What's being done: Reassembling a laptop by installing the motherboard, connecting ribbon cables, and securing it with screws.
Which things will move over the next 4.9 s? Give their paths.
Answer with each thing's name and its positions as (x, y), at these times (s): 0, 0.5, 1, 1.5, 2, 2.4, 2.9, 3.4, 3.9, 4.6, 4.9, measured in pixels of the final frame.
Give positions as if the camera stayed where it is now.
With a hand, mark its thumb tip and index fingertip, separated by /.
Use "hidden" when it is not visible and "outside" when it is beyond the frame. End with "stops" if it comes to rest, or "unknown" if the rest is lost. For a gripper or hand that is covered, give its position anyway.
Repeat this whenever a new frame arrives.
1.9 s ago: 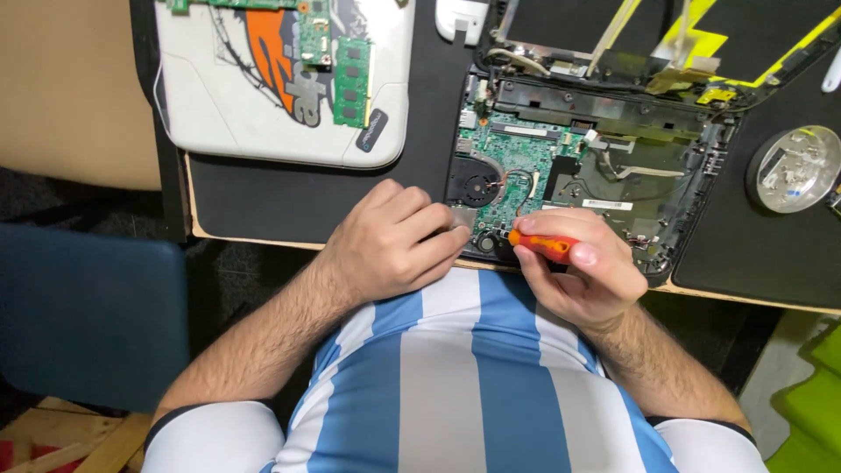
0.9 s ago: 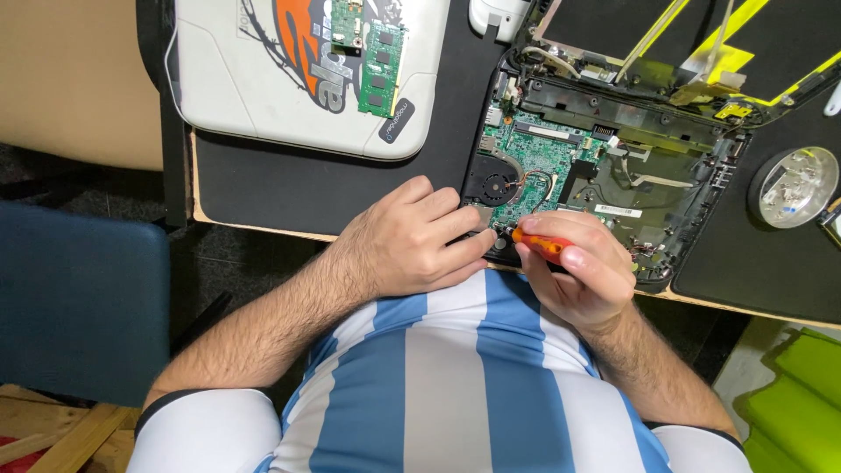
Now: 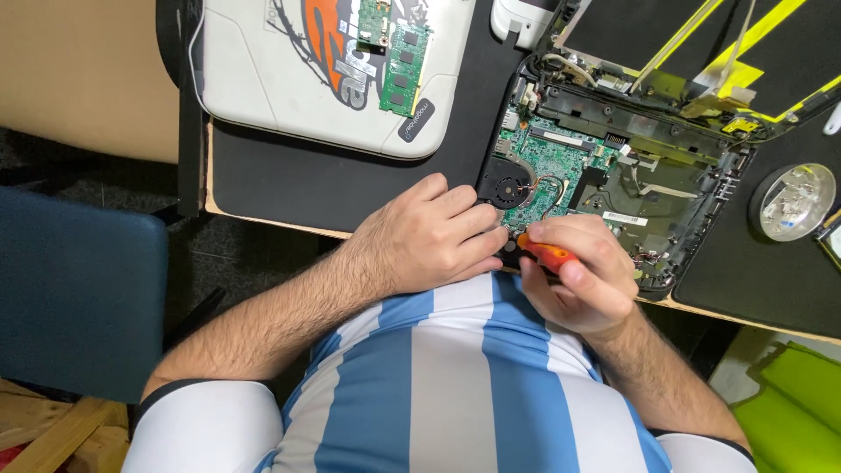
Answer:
orange-handled screwdriver: (543, 251) (534, 258) (541, 248) (544, 255) (537, 247) (540, 257) (545, 252) (543, 255) (541, 259) (544, 257) (729, 261)
left hand: (511, 263)/(497, 233) (506, 267)/(494, 235) (502, 261)/(485, 240) (502, 257)/(486, 239) (500, 257)/(487, 239) (500, 257)/(486, 240) (499, 258)/(485, 242) (505, 274)/(489, 239) (508, 288)/(490, 239) (511, 278)/(494, 238) (528, 246)/(513, 237)
right hand: (523, 254)/(553, 271) (516, 253)/(542, 277) (520, 250)/(548, 263) (526, 257)/(560, 268) (514, 256)/(542, 263) (520, 254)/(549, 269) (520, 252)/(551, 267) (523, 256)/(555, 274) (520, 260)/(545, 283) (524, 255)/(547, 272) (709, 263)/(808, 267)

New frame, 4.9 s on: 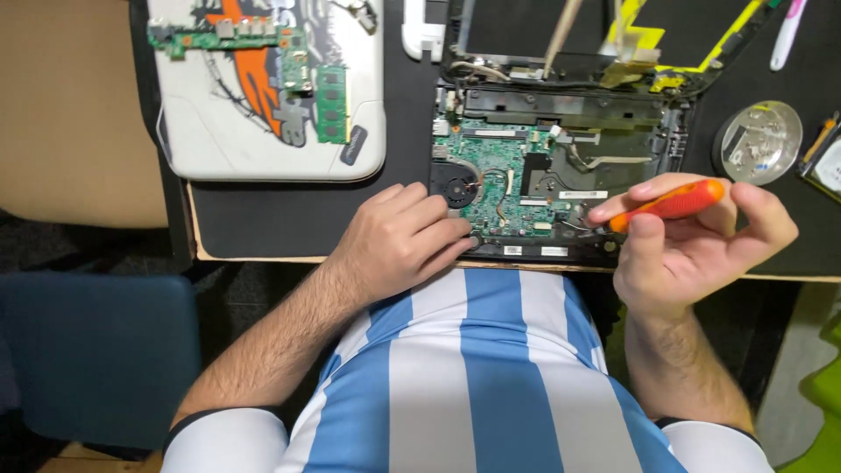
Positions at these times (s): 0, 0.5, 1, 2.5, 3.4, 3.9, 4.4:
orange-handled screwdriver: (653, 212) (637, 216) (638, 222) (563, 236) (567, 237) (569, 238) (567, 247)
left hand: (476, 236)/(462, 230) (508, 193)/(490, 218) (516, 204)/(497, 209) (502, 214)/(496, 210) (508, 214)/(498, 211) (505, 211)/(500, 210) (507, 203)/(497, 211)
right hand: (639, 217)/(721, 202) (631, 226)/(685, 196) (634, 227)/(675, 180) (538, 233)/(567, 223) (544, 234)/(575, 226) (544, 234)/(578, 226) (544, 243)/(582, 239)

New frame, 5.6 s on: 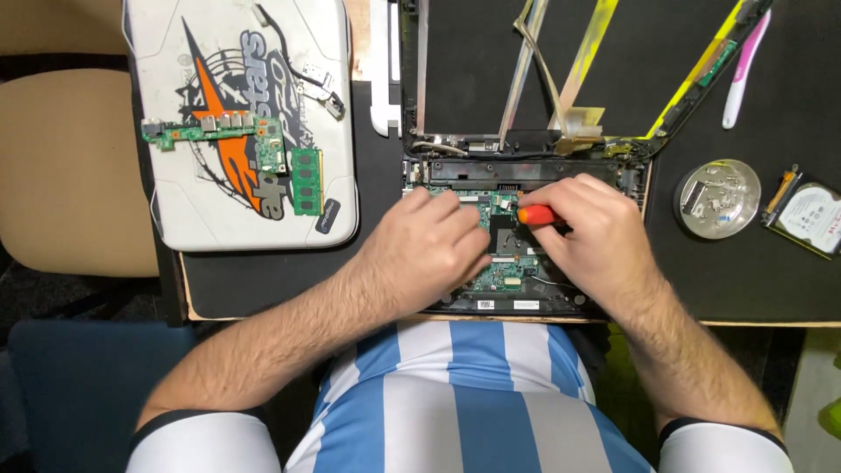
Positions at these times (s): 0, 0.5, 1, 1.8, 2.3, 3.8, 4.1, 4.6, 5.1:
orange-handled screwdriver: (532, 215) (530, 214) (526, 215) (561, 202) (557, 210) (554, 221) (578, 217) (470, 166) (472, 173)
left hand: (491, 243)/(473, 243) (512, 261)/(503, 209) (512, 262)/(505, 207) (507, 266)/(502, 208) (506, 267)/(502, 207) (504, 262)/(503, 208) (447, 191)/(425, 198) (409, 163)/(405, 176) (412, 158)/(404, 175)
right hand: (530, 207)/(526, 204) (524, 196)/(519, 201) (518, 197)/(517, 199) (536, 206)/(570, 187) (529, 217)/(558, 198) (531, 230)/(555, 220) (562, 228)/(585, 208) (454, 177)/(470, 151) (453, 183)/(473, 162)

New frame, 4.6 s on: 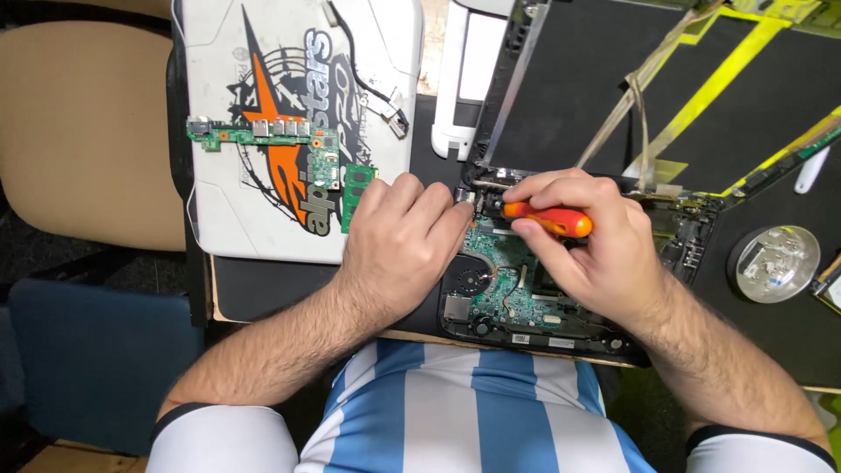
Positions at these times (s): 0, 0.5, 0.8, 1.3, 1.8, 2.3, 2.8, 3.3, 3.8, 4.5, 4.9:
orange-handled screwdriver: (539, 217) (537, 222) (527, 225) (523, 231) (514, 232) (517, 225) (514, 227) (504, 222) stops
left hand: (466, 198)/(460, 210) (471, 193)/(459, 210) (468, 194)/(460, 218) (472, 204)/(446, 205) (467, 207)/(445, 177) (459, 200)/(440, 178) (447, 194)/(438, 183) (453, 194)/(442, 194) (449, 194)/(441, 195) stops
right hand: (518, 224)/(543, 202) (514, 228)/(541, 211) (505, 233)/(531, 217) (501, 236)/(525, 224) (497, 239)/(520, 225) (504, 231)/(523, 218) (501, 232)/(517, 222) (494, 223)/(514, 221) (497, 224)/(508, 221) stops

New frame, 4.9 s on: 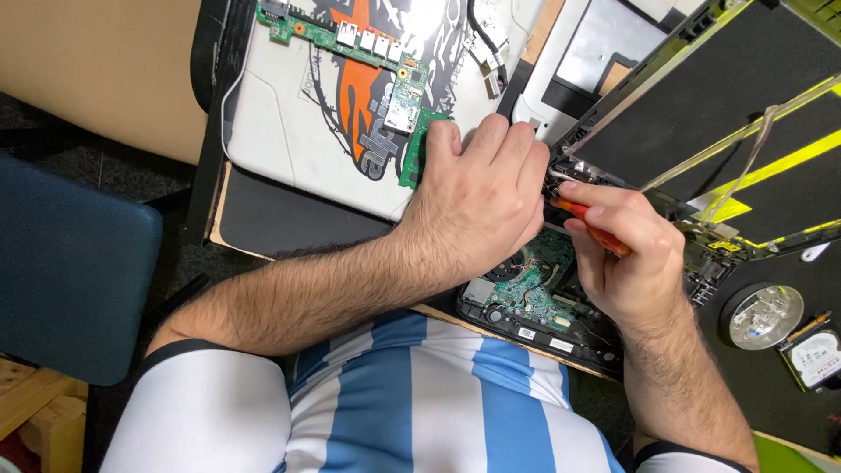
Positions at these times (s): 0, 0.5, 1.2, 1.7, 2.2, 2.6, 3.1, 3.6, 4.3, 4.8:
orange-handled screwdriver: (585, 221) (583, 222) (577, 219) (624, 264) (631, 352) (623, 372) (704, 363) (702, 340) stops
left hand: (525, 172)/(522, 167) (517, 161)/(524, 165) (517, 175)/(530, 170) (538, 202)/(554, 149) (581, 328)/(578, 322) (593, 360)/(587, 352) (560, 373)/(524, 370) outside outside/(607, 466) (486, 332)/(460, 315)
right hand: (574, 221)/(599, 219) (570, 224)/(596, 222) (566, 218)/(587, 223) (612, 265)/(636, 273) (622, 358)/(644, 370) (620, 375)/(624, 385) (707, 349)/(714, 362) (705, 340)/(714, 342) (706, 350)/(711, 353) (593, 286)/(608, 286)

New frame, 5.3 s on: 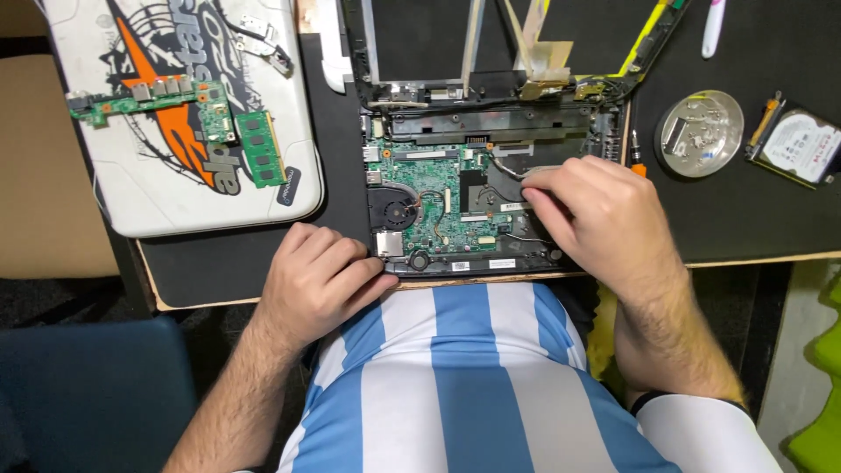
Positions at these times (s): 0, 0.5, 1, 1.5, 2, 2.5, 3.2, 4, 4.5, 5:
short black cable with connectors: (236, 30) (236, 30) (236, 30) (236, 30) (236, 30) (235, 11) (500, 221) (460, 206) (489, 215) (489, 215)
long green circuit board with USB ports: (162, 99) (162, 99) (162, 99) (162, 99) (162, 99) (162, 99) (162, 99) (190, 101) (440, 246) (551, 227)
left hand: (397, 271)/(376, 269) (405, 270)/(377, 264) (403, 274)/(375, 271) (360, 251)/(328, 266) (316, 97)/(262, 92) (294, 72)/(262, 67) (489, 287)/(483, 277) (169, 120)/(142, 97) (440, 246)/(436, 234) (477, 225)/(474, 175)
right hand: (528, 184)/(527, 185) (612, 200)/(607, 195) (581, 274)/(603, 240) (566, 260)/(581, 241) (500, 274)/(507, 266) (509, 270)/(515, 263) (484, 246)/(484, 217) (490, 224)/(496, 216) (482, 270)/(482, 210) (573, 219)/(576, 227)

